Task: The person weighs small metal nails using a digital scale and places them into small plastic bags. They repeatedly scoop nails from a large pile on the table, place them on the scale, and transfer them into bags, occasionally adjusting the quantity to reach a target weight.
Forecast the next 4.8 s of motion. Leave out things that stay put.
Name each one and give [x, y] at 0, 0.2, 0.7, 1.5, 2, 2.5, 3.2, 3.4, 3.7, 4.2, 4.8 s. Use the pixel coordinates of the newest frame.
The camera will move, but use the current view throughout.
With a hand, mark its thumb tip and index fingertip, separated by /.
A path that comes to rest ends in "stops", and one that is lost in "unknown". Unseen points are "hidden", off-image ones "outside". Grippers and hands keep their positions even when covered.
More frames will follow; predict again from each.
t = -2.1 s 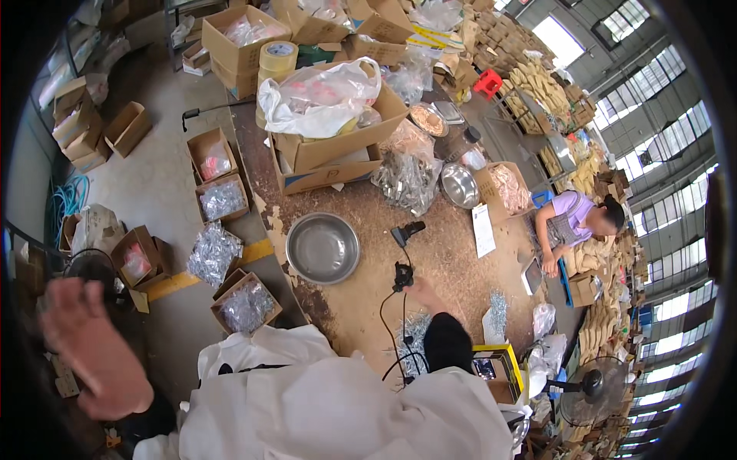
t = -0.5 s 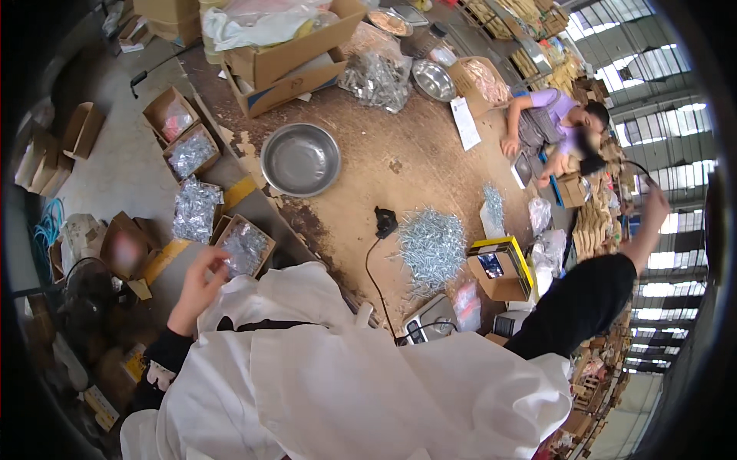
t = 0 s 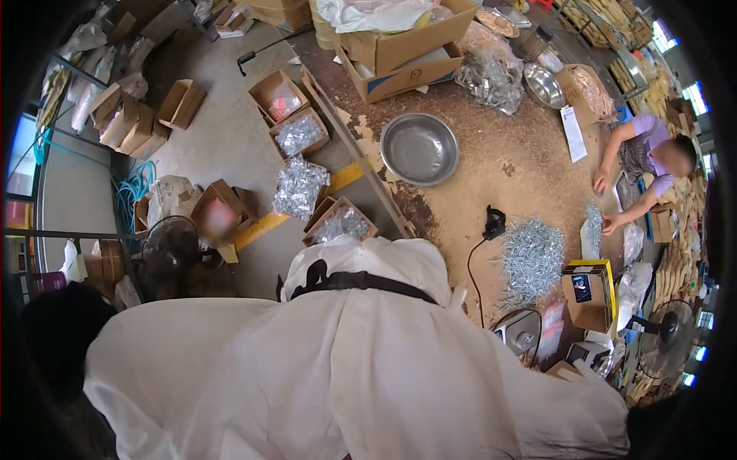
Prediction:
black strap-on camera with cable: hidden hidden hidden [311, 200] [337, 204] [356, 187] [364, 222] [371, 235] [381, 235] [345, 231] [348, 245]
left hand: [74, 216]/[76, 201] [155, 216]/[161, 208] [149, 225]/[157, 230] [181, 191]/[190, 197] [225, 237]/[255, 201] [329, 198]/[320, 244] [316, 224]/[320, 221] [352, 246]/[354, 218] [375, 253]/[377, 221] [317, 225]/[322, 213] [328, 241]/[323, 227]
right hand: [382, 254]/[379, 232] [389, 255]/[387, 234] [516, 236]/[516, 219] [315, 229]/[296, 188] [326, 211]/[321, 213] [338, 173]/[338, 178] [351, 189]/[335, 201] [363, 194]/[340, 217] [366, 217]/[338, 209] [363, 231]/[368, 241] [358, 249]/[371, 260]

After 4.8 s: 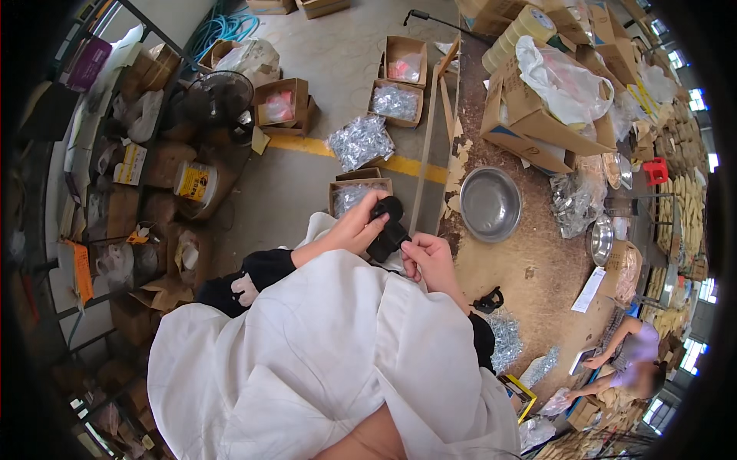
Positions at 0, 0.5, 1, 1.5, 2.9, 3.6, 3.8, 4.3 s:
black strap-on camera with cable: [387, 229] [380, 237] [374, 236] [378, 238] [405, 230] [351, 226] [348, 231] [330, 222]
left hand: [386, 217]/[389, 203] [379, 236]/[368, 231] [379, 230]/[388, 234] [383, 245]/[396, 244] [475, 224]/[512, 161] [408, 152]/[434, 165] [412, 204]/[416, 196] [370, 170]/[368, 169]
right hand: [403, 242]/[404, 258] [395, 247]/[401, 263] [385, 242]/[388, 256] [386, 252]/[392, 261] [390, 256]/[399, 268] [363, 245]/[372, 257] [363, 246]/[372, 259] [375, 256]/[385, 272]

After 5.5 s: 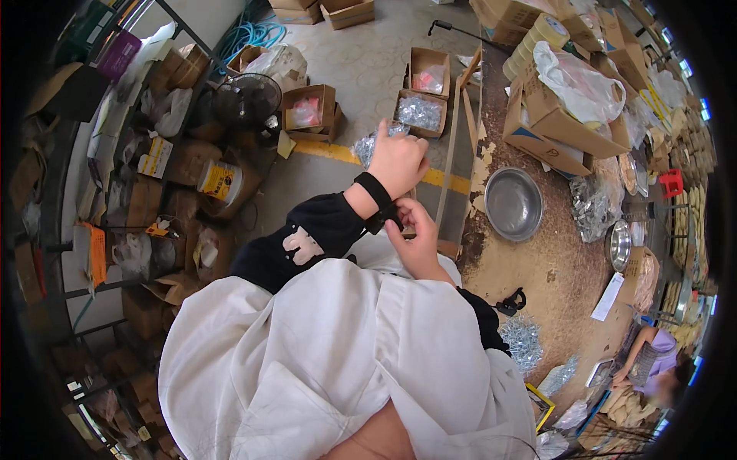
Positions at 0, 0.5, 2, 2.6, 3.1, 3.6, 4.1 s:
black strap-on camera with cable: [511, 302] [511, 302] [511, 302] [511, 302] [511, 302] [515, 281] [446, 332]
left hand: [423, 161]/[419, 156] [429, 164]/[426, 162] [422, 172]/[424, 171] [420, 172]/[420, 170] [376, 185]/[379, 187] [421, 212]/[425, 210] [413, 334]/[460, 323]
right hand: [388, 219]/[395, 205] [383, 223]/[399, 214] [386, 229]/[392, 214] [380, 219]/[397, 220] [515, 265]/[523, 266] [514, 289]/[522, 288] [468, 347]/[462, 338]

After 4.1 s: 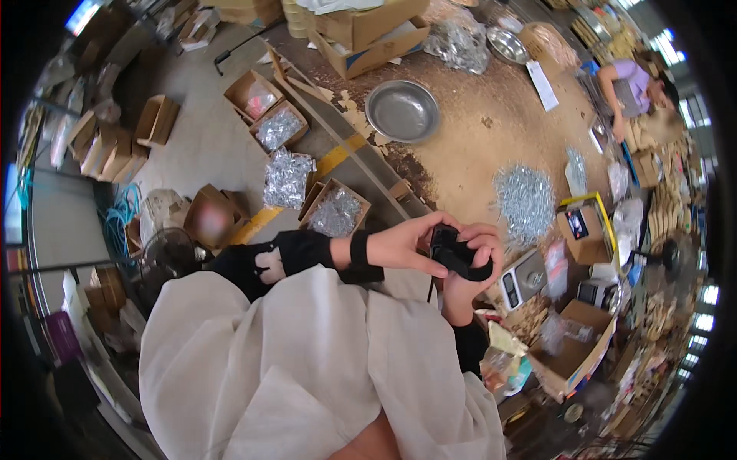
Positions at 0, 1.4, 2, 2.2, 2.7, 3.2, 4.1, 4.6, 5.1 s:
black strap-on camera with cable: [455, 253] [465, 321] [521, 273] [519, 272] [530, 249] [540, 235] [540, 252] [547, 236] [528, 247]
left hand: [437, 281]/[458, 234] [446, 329]/[466, 300] [505, 279]/[524, 256] [511, 264]/[500, 260] [508, 239]/[492, 235] [519, 236]/[509, 227] [528, 245]/[523, 242] [540, 236]/[532, 235] [517, 241]/[517, 247]
right hand: [481, 246]/[471, 244] [469, 335]/[478, 319] [525, 275]/[543, 268] [508, 269]/[536, 263] [540, 260]/[553, 259] [568, 256]/[566, 241] [599, 215]/[588, 185] [582, 211]/[569, 190] [570, 211]/[555, 193]

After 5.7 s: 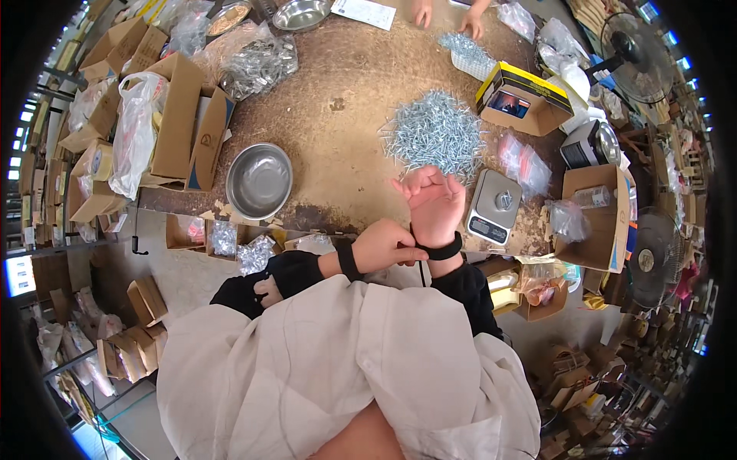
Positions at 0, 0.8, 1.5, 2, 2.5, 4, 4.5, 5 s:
left hand: [422, 257]/[408, 260] [363, 230]/[364, 219] [413, 239]/[403, 208] [417, 230]/[407, 199] [379, 261]/[365, 256] [380, 261]/[375, 259] [390, 246]/[388, 244] [543, 348]/[559, 333]
right hand: [454, 175]/[426, 180] [528, 242]/[526, 237] [512, 244]/[529, 229] [514, 245]/[529, 227] [508, 243]/[520, 226] [506, 263]/[515, 259] [519, 252]/[522, 245] [563, 230]/[560, 223]

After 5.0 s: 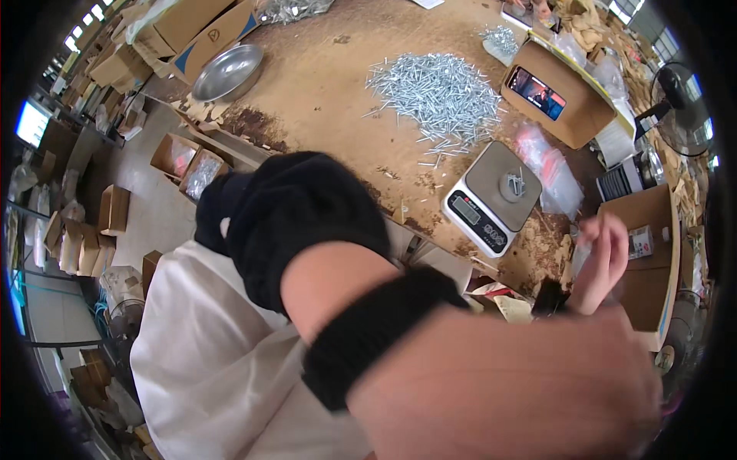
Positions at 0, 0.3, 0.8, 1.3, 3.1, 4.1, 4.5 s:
small clear zip bag: hidden hidden hidden [552, 177] [474, 143] [481, 136] [477, 148]
left hand: outside/[603, 423] outside [443, 159]/[472, 150] [460, 127]/[464, 124] [469, 150]/[464, 150] [474, 168]/[469, 167] [471, 169]/[461, 165]
right hand: [599, 223]/[595, 212] [558, 176]/[560, 168] [534, 180]/[544, 191] [541, 190]/[550, 182] [494, 450]/outside [477, 164]/[487, 170] [492, 158]/[500, 161]

